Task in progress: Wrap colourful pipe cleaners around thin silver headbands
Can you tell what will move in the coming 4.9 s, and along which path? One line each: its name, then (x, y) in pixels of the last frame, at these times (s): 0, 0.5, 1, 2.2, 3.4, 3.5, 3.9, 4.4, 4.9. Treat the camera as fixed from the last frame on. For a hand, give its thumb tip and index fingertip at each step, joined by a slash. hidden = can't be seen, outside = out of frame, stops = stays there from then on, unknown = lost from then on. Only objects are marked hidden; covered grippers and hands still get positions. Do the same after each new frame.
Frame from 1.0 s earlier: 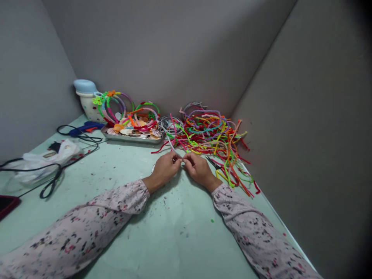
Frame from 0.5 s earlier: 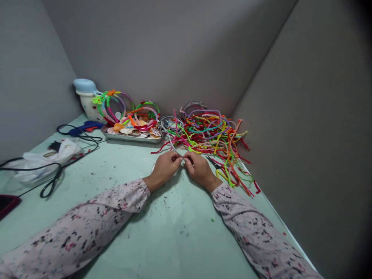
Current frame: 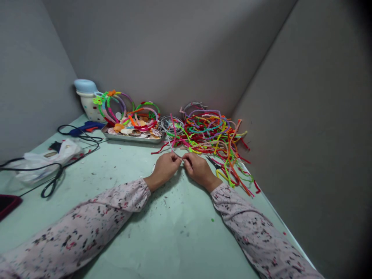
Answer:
pink pipe cleaner: (174, 135) (174, 135) (181, 131) (169, 142) (141, 156) (141, 159) (142, 164) (145, 165) (145, 162)
thin silver headband: (171, 146) (171, 148) (176, 142) (184, 138) (173, 146) (173, 146) (172, 148) stops
right hand: (186, 161)/(183, 160) (186, 162)/(183, 161) (189, 158)/(186, 156) (194, 154)/(192, 153) (187, 160)/(184, 159) stops

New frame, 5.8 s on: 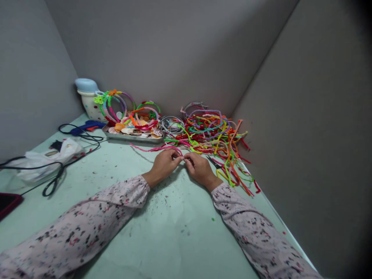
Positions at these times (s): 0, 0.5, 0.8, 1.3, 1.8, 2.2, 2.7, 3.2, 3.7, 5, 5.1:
pink pipe cleaner: (158, 149) (159, 147) (159, 148) (158, 149) (161, 145) (161, 143) (160, 144) stops

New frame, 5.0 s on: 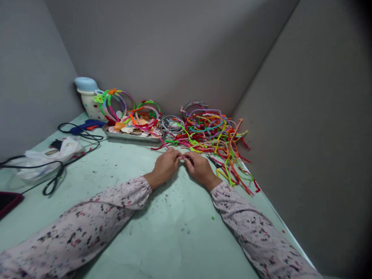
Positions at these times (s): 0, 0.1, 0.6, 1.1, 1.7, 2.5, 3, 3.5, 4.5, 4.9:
pink pipe cleaner: (159, 139) (158, 142) (163, 138) (160, 141) (165, 139) (171, 139) (164, 143) (164, 136) (164, 155) (157, 162)
thin silver headband: (156, 152) (155, 152) hidden hidden hidden (174, 141) (181, 140) (183, 138) (177, 145) (178, 146)
right hand: (186, 160)/(183, 157) (186, 160)/(183, 157) (186, 160)/(183, 160) (186, 160)/(182, 159) (186, 160)/(182, 159) (193, 153)/(189, 152) (196, 150)/(193, 148) (198, 150)/(196, 149) (189, 157)/(186, 153) (190, 156)/(186, 154)

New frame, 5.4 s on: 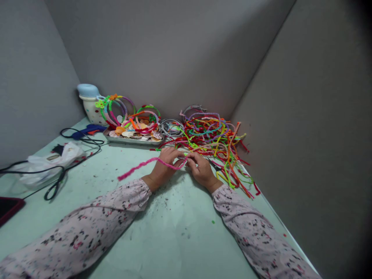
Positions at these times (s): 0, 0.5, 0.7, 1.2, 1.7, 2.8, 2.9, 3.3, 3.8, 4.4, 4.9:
pink pipe cleaner: (153, 160) (157, 145) (160, 131) (162, 130) (163, 129) (168, 137) (167, 135) (167, 134) (170, 138) (174, 141) (175, 142)

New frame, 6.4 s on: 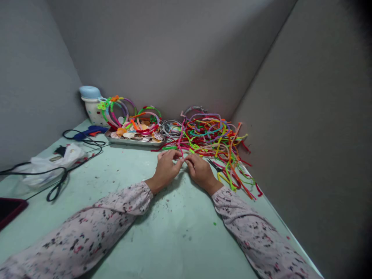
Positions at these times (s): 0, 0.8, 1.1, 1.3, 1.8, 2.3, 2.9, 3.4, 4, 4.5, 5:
pink pipe cleaner: (180, 139) (180, 140) (180, 140) (181, 141) (182, 142) (183, 145) (185, 148) (185, 149) (185, 153) (187, 156) (184, 160)
right hand: (188, 162)/(185, 161) (190, 160)/(187, 158) (189, 160)/(186, 159) (189, 160)/(186, 159) (190, 160)/(186, 158) (189, 160)/(186, 158) (189, 161)/(185, 159) (189, 162)/(185, 160) (188, 162)/(184, 160) (195, 156)/(191, 154) (198, 154)/(194, 153)

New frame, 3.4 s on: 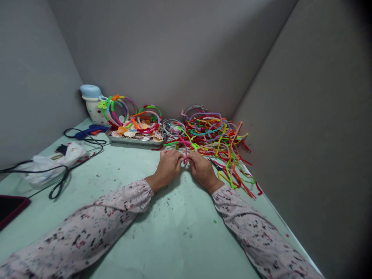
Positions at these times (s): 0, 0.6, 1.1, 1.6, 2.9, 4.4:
pink pipe cleaner: (185, 148) (186, 152) (188, 155) (184, 159) (176, 185) (178, 183)
thin silver headband: hidden hidden (176, 143) (180, 143) (178, 149) (178, 151)
left hand: (183, 159)/(184, 162) (183, 159)/(184, 162) (179, 158)/(182, 153) (180, 160)/(185, 162) (184, 158)/(184, 157) (184, 160)/(183, 159)
right hand: (189, 161)/(185, 159) (188, 161)/(184, 159) (195, 155)/(192, 153) (198, 153)/(195, 152) (189, 159)/(185, 158) (189, 160)/(186, 159)

